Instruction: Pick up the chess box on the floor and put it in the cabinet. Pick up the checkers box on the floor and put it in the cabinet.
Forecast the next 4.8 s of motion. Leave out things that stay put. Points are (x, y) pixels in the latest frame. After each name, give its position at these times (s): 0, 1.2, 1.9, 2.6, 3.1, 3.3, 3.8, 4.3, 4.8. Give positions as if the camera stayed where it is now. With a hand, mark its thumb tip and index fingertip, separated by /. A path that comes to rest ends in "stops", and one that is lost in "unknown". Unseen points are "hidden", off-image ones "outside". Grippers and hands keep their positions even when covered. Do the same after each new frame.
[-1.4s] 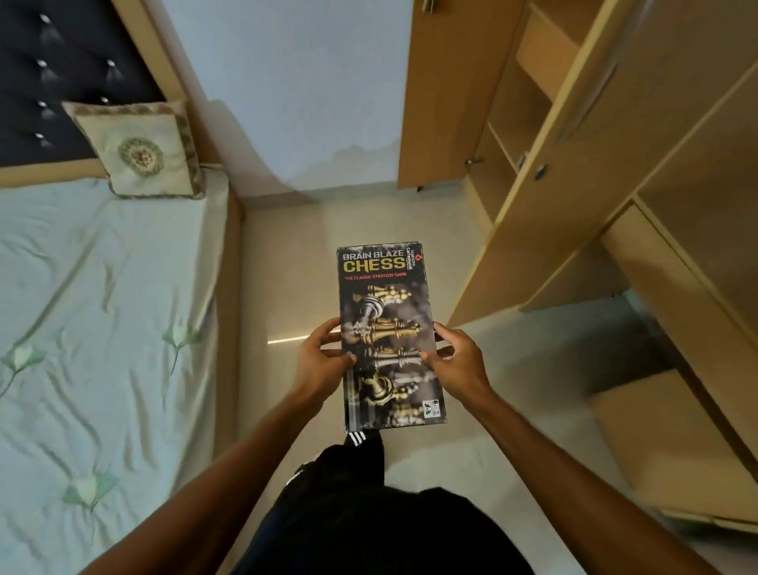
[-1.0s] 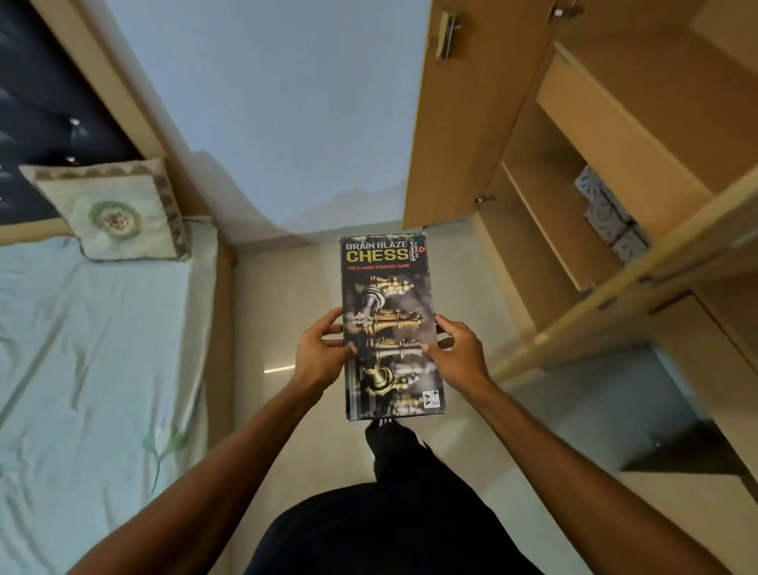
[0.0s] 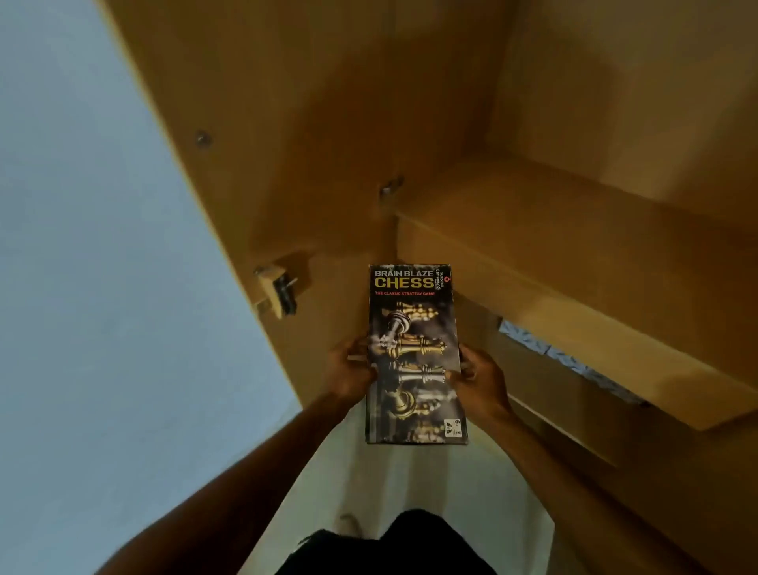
black chess box: (415, 354) (471, 170) (469, 165) hidden hidden hidden hidden hidden hidden
left hand: (382, 371)/(376, 335) (418, 216)/(428, 196) (407, 259)/(405, 253) outside unknown
right hand: (450, 374)/(448, 347) (470, 221)/(460, 212) (448, 232)/(441, 225) (284, 551)/(273, 557) outside unknown

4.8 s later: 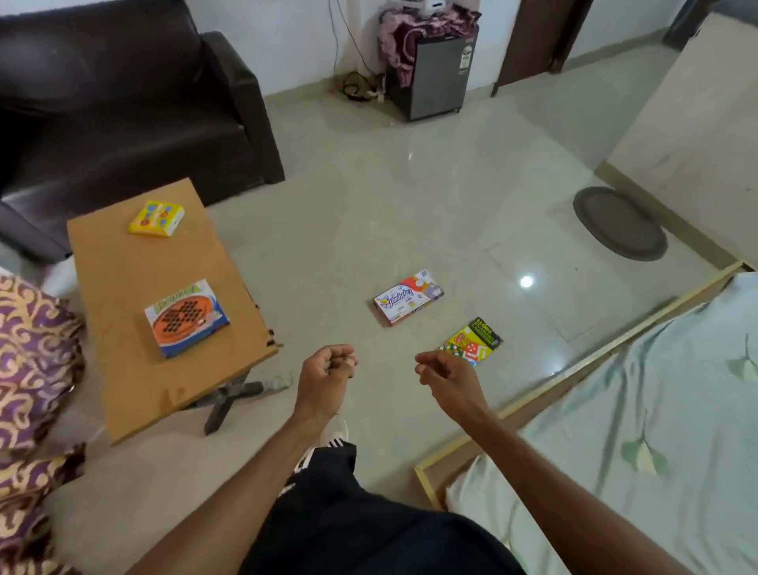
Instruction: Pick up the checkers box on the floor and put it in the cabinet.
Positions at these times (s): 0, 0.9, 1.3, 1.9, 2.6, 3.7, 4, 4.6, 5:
white Tambola game box: (409, 296) (409, 296) (411, 295) (414, 255) (426, 250) outside hidden hidden hidden
left hand: (351, 368)/(356, 354) (398, 243)/(402, 245) (400, 286)/(400, 284) (394, 245)/(403, 243) (401, 219)/(433, 218) outside unknown
right hand: (423, 372)/(415, 365) (425, 259)/(422, 259) (407, 299)/(408, 298) (414, 261)/(418, 258) (393, 259)/(405, 256) outside unknown

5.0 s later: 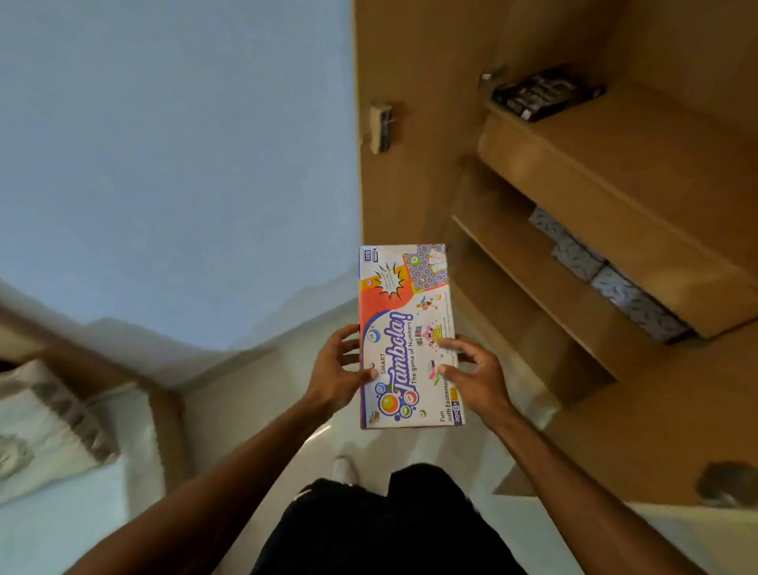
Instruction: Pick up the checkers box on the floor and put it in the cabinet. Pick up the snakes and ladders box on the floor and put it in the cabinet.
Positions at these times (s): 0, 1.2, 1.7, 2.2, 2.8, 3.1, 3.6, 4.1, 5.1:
white Tambola game box: (410, 337) (570, 80) (576, 60) (574, 56) (577, 56) (577, 56) hidden hidden hidden
left hand: (381, 373)/(362, 331) (552, 100)/(547, 86) (531, 83)/(538, 81) (514, 103)/(528, 70) (509, 112)/(511, 102) (478, 181)/(477, 171) (384, 306)/(371, 297) outside unknown
right hand: (440, 373)/(440, 348) (579, 103)/(583, 96) (569, 99)/(570, 91) (550, 106)/(556, 87) (560, 108)/(560, 97) (517, 165)/(512, 162) (410, 252)/(404, 253) (241, 498)/(233, 505) unknown

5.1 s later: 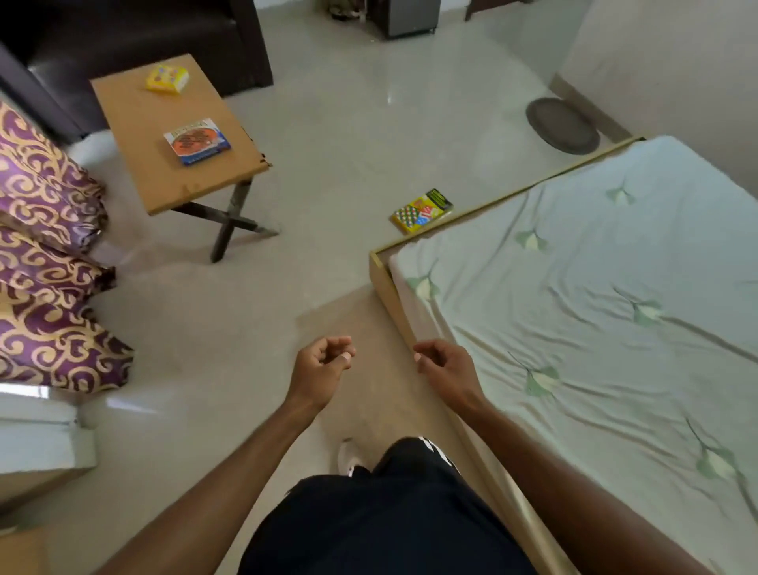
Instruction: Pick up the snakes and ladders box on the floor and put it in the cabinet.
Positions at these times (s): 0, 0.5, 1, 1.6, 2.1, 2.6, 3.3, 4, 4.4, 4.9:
yellow Ludo and snakes and ladders box: (423, 211) (423, 211) (423, 211) (423, 211) (423, 209) (428, 141) (380, 141) (306, 279) (272, 437) outside
left hand: (348, 358)/(353, 344) (311, 163)/(315, 153) (363, 74)/(369, 70) (416, 139)/(420, 141) (416, 197)/(418, 197) (416, 117)/(422, 115) (382, 96)/(395, 104) (320, 226)/(337, 242) (305, 385)/(320, 411) outside
right hand: (417, 357)/(414, 351) (367, 167)/(365, 165) (397, 91)/(396, 90) (429, 157)/(430, 157) (423, 209)/(430, 210) (428, 137)/(441, 140) (363, 127)/(376, 134) (261, 267)/(266, 282) (214, 434)/(214, 461) outside

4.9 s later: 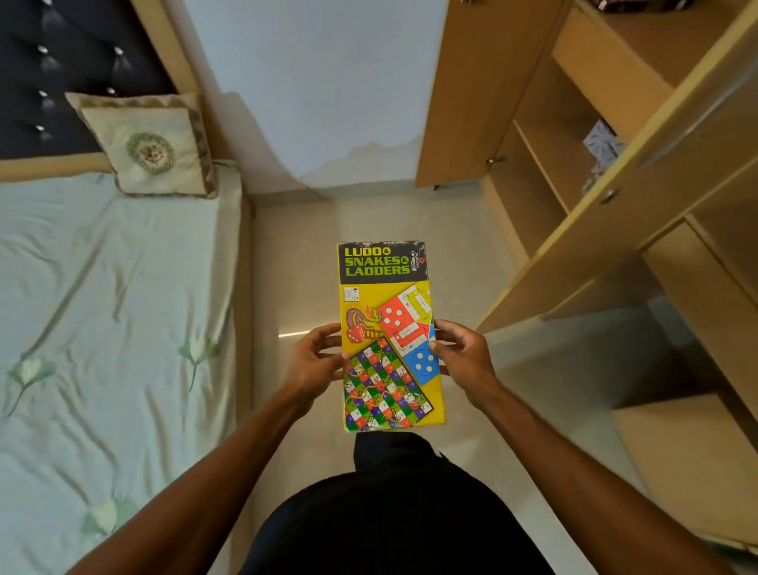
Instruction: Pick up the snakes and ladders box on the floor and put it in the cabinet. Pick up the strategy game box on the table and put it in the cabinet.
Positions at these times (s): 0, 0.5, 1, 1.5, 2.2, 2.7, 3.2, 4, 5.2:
yellow Ludo and snakes and ladders box: (391, 337) (376, 148) (465, 70) (586, 3) outside outside outside outside hidden
left hand: (350, 349)/(342, 327) (344, 160)/(340, 149) (433, 74)/(438, 65) (554, 8)/(562, 0) outside outside outside (533, 37)/(536, 32) (268, 256)/(256, 260)
right hand: (431, 338)/(433, 325) (406, 159)/(409, 153) (489, 92)/(497, 90) (606, 25)/(610, 23) outside outside outside (568, 31)/(563, 30) (244, 222)/(238, 229)

